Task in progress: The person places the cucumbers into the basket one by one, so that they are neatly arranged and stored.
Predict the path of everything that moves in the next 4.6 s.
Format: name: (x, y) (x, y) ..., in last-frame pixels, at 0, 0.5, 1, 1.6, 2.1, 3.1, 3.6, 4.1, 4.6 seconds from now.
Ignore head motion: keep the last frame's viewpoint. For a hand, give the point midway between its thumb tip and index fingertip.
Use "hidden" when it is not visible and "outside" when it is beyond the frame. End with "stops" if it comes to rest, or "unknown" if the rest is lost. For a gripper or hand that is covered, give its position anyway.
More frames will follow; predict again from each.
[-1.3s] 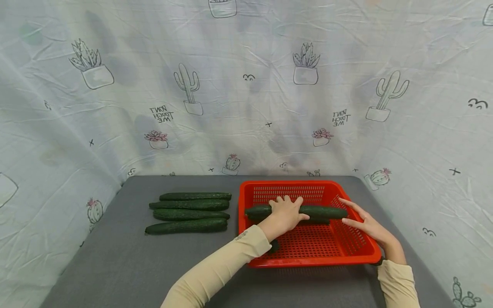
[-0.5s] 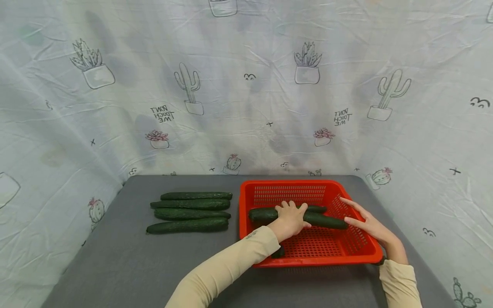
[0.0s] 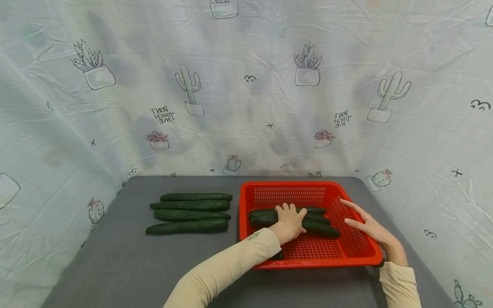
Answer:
left hand: (304, 225) (301, 227) (300, 225) (303, 217) (300, 215) (276, 224) (256, 224) (236, 224) (212, 225)

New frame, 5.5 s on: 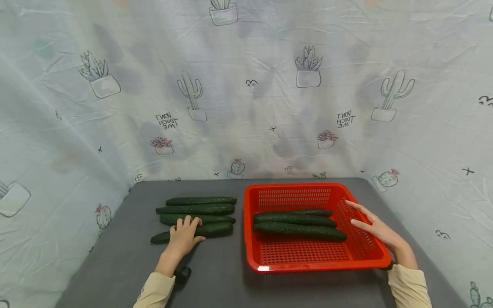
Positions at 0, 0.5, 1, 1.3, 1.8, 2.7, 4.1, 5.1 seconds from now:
dark green cucumber: (192, 232) (191, 233) (193, 233) (193, 226) (189, 219) (212, 212) (280, 206) (302, 221)
left hand: (200, 234) (200, 234) (203, 231) (203, 223) (200, 215) (226, 211) (294, 208) (319, 223)

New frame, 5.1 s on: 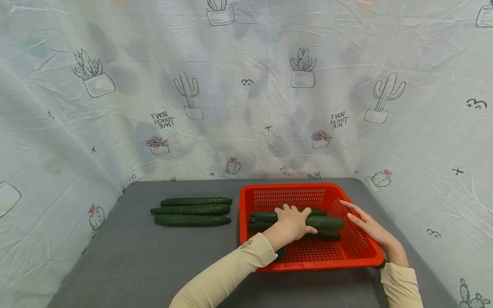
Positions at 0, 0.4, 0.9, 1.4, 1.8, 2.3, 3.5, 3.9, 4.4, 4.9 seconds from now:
dark green cucumber: (297, 220) (303, 226) (303, 228) (300, 234) (298, 242) stops
left hand: (314, 222) (319, 230) (314, 236) (313, 239) (310, 241) (309, 231) (287, 214) (273, 216) (254, 210) (234, 209)

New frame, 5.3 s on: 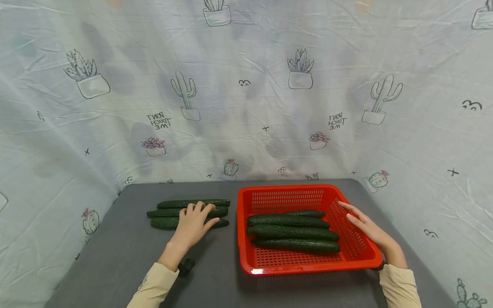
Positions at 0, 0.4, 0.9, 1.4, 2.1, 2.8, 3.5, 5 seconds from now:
dark green cucumber: (190, 223) (190, 223) (190, 223) (190, 223) (191, 219) (190, 206) (200, 203) (257, 217)
left hand: (214, 217) (197, 217) (188, 223) (187, 224) (189, 219) (190, 209) (203, 205) (261, 220)

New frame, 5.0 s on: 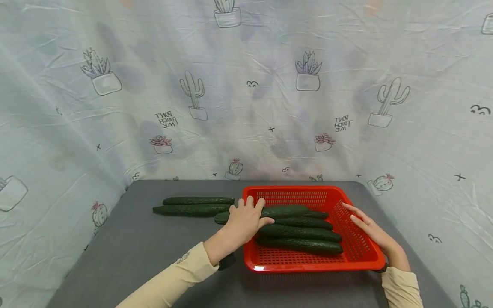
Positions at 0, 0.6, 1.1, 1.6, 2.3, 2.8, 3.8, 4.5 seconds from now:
dark green cucumber: (262, 213) (282, 228) (298, 243) (309, 248) (307, 245) (306, 245) (306, 255) (305, 255)
left hand: (265, 217) (284, 233) (303, 244) (317, 250) (317, 245) (313, 248) (302, 246) (295, 242)

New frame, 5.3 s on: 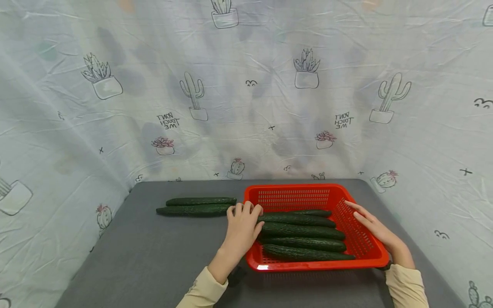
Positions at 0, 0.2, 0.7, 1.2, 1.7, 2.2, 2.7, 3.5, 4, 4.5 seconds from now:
dark green cucumber: (196, 210) (196, 210) (196, 210) (196, 210) (196, 210) (195, 211) (196, 214) (203, 198) (219, 194) (241, 192)
left hand: (260, 221) (249, 215) (225, 211) (208, 208) (204, 211) (203, 213) (205, 214) (213, 197) (230, 194) (253, 191)

